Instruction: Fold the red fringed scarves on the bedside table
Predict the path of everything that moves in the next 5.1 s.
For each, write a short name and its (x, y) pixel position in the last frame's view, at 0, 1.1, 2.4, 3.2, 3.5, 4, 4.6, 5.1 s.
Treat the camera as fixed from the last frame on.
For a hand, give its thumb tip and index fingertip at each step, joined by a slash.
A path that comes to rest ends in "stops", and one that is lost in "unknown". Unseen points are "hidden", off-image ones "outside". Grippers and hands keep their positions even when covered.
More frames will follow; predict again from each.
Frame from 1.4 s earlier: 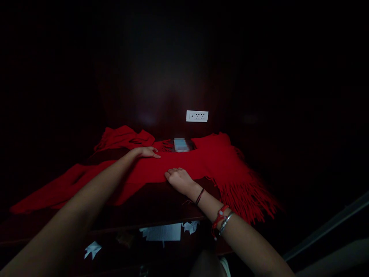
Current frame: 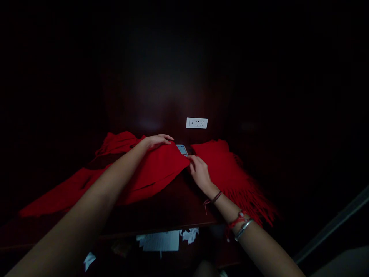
red fringed scarf: (161, 163) (174, 160) (179, 177) (178, 179) (179, 180) (180, 178) (179, 178) (176, 178)
left hand: (172, 145)/(175, 141) (186, 140)/(188, 133) (131, 197)/(138, 182) (108, 199)/(125, 189) (135, 174)/(139, 168) (138, 166)/(137, 166) (127, 168)/(130, 163) (122, 171)/(128, 161)
right hand: (192, 163)/(186, 159) (205, 162)/(199, 158) unknown

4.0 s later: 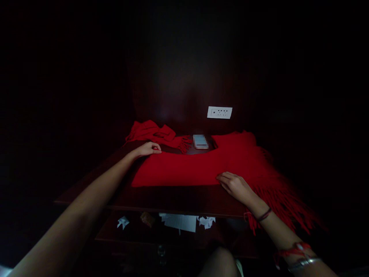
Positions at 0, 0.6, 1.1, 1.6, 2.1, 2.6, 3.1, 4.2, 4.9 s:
left hand: (161, 153)/(160, 154) (151, 154)/(154, 150) (147, 157)/(152, 148) (148, 151)/(152, 146) (150, 153)/(152, 151) (153, 157)/(151, 157) (151, 154)/(149, 155) (159, 176)/(167, 166) (159, 177)/(167, 167)
right hand: (221, 182)/(216, 180) (221, 182)/(215, 179) (146, 187)/(145, 183) (134, 182)/(133, 182) (144, 179)/(140, 177) (184, 156)/(183, 158) (183, 154)/(183, 155) (183, 184)/(178, 178) (188, 181)/(181, 177)

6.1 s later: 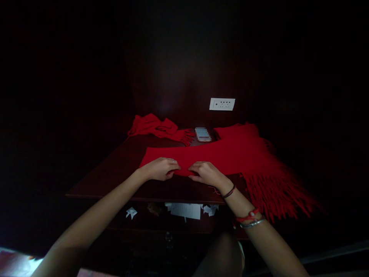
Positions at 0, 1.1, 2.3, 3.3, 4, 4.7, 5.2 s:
left hand: (172, 172)/(181, 171) (166, 174)/(169, 174) (195, 168)/(199, 164) (203, 173)/(208, 163) (201, 174)/(207, 164) (210, 172)/(214, 171) (207, 173)/(212, 174)
right hand: (190, 177)/(189, 172) (195, 173)/(195, 174) (221, 166)/(216, 165) (230, 173)/(226, 170) (234, 175)/(229, 174) (231, 169)/(230, 170) (232, 173)/(229, 172)

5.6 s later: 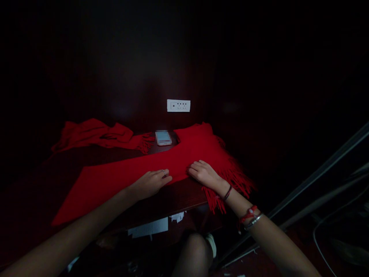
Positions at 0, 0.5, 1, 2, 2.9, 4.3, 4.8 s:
left hand: (163, 181)/(170, 181) (177, 173)/(179, 174) (181, 171)/(184, 170) (176, 157)/(177, 159) (174, 173)/(180, 166) (163, 165)/(156, 158) (160, 163)/(151, 156)
right hand: (191, 174)/(190, 173) (191, 173)/(189, 171) (192, 176)/(190, 175) (191, 175)/(190, 175) (193, 173)/(188, 166) (203, 155)/(203, 147) (211, 149)/(212, 148)

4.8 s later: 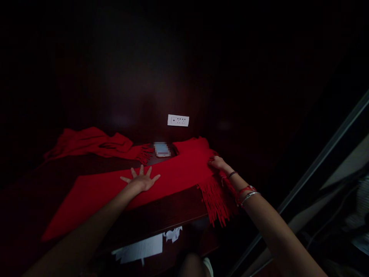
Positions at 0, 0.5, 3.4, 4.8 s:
red fringed scarf: (167, 174) (163, 177) (126, 180) (133, 177)
left hand: (160, 174)/(150, 167) (147, 170)/(140, 165) (75, 181)/(72, 173) (123, 175)/(122, 167)
right hand: (208, 162)/(209, 161) (206, 162)/(207, 162) (188, 159)/(189, 155) (192, 134)/(195, 135)

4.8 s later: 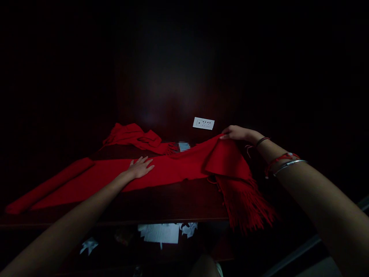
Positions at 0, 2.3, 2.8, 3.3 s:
red fringed scarf: (161, 169) (151, 170) (155, 154) (163, 139)
left hand: (154, 166)/(152, 160) (76, 131)/(84, 131) (82, 132)/(85, 127) (86, 123)/(87, 119)
right hand: (219, 138)/(221, 139) (206, 173)/(205, 171) (221, 160)/(217, 155) (243, 130)/(243, 130)

